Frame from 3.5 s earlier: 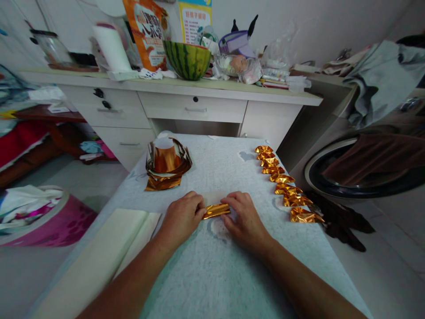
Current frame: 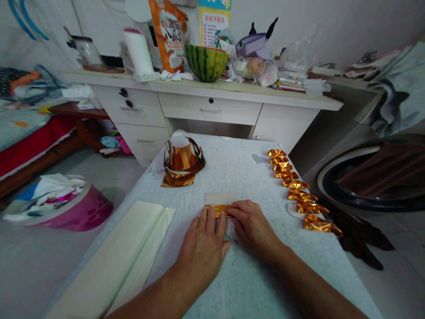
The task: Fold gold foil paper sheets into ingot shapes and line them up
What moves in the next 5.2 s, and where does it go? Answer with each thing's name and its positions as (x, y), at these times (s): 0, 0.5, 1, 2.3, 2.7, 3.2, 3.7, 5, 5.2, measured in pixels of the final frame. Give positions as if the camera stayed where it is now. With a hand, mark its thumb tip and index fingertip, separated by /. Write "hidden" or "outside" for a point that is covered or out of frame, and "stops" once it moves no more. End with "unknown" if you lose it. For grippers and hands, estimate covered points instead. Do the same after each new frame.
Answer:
left hand: (226, 241)/(224, 216) (219, 245)/(219, 220) (218, 249)/(219, 217) (216, 249)/(215, 222) (216, 249)/(219, 216) (216, 247)/(218, 219) (214, 246)/(208, 221) stops
right hand: (234, 220)/(225, 215) (232, 219)/(224, 215) (225, 232)/(219, 215) (247, 237)/(237, 220) (246, 215)/(240, 214) (227, 216)/(224, 214) (223, 234)/(214, 218) (247, 217)/(246, 217) (239, 223)/(229, 213)

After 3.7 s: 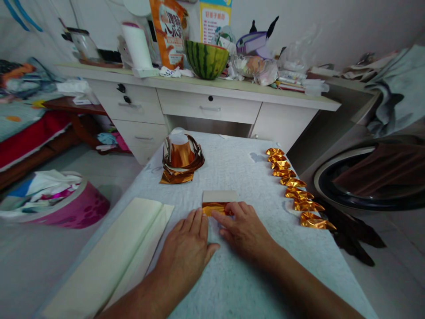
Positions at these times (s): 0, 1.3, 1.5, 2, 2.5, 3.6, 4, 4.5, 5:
gold foil paper sheet with pale backing: (218, 204) (220, 205) (220, 205) (223, 203) (225, 203) (227, 210) stops
left hand: (212, 242)/(206, 218) (210, 243)/(206, 216) (210, 242)/(208, 218) (215, 217)/(219, 214) (213, 213)/(217, 215) (224, 218)/(230, 217) (221, 218)/(225, 222) (227, 217)/(225, 221) (225, 216)/(224, 220)
right hand: (221, 231)/(212, 215) (245, 214)/(244, 214) (236, 220)/(227, 210) (234, 215)/(228, 210) (238, 211)/(231, 207) (235, 221)/(231, 223) (234, 216)/(234, 219) stops

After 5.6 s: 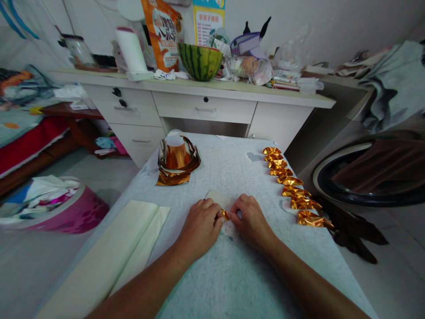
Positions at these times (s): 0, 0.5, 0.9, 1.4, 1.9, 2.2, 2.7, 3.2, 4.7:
gold foil paper sheet with pale backing: (223, 207) (223, 207) (222, 208) (223, 208) (224, 208) (224, 208) (225, 208) (225, 209) (216, 202)
left hand: (222, 217)/(220, 221) (220, 218)/(219, 224) (218, 218)/(218, 223) (220, 219)/(226, 219) (221, 217)/(227, 218) (222, 218)/(227, 218) (220, 219)/(226, 218) (218, 219)/(225, 218) (207, 200)/(203, 180)
right hand: (230, 213)/(232, 216) (230, 213)/(232, 217) (230, 212)/(232, 216) (230, 213)/(232, 216) (231, 213)/(233, 215) (230, 214)/(233, 216) (227, 216)/(233, 212) (238, 213)/(238, 209) (241, 207)/(239, 196)

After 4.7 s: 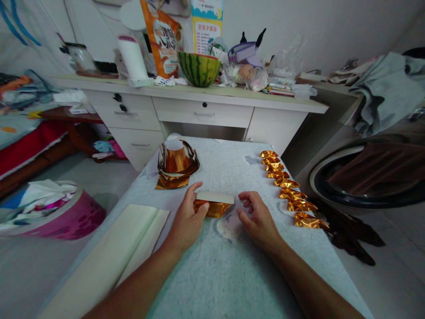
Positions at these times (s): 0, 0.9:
gold foil paper sheet with pale backing: (214, 205) (224, 215)
left hand: (206, 203)/(202, 183) (202, 219)/(217, 204)

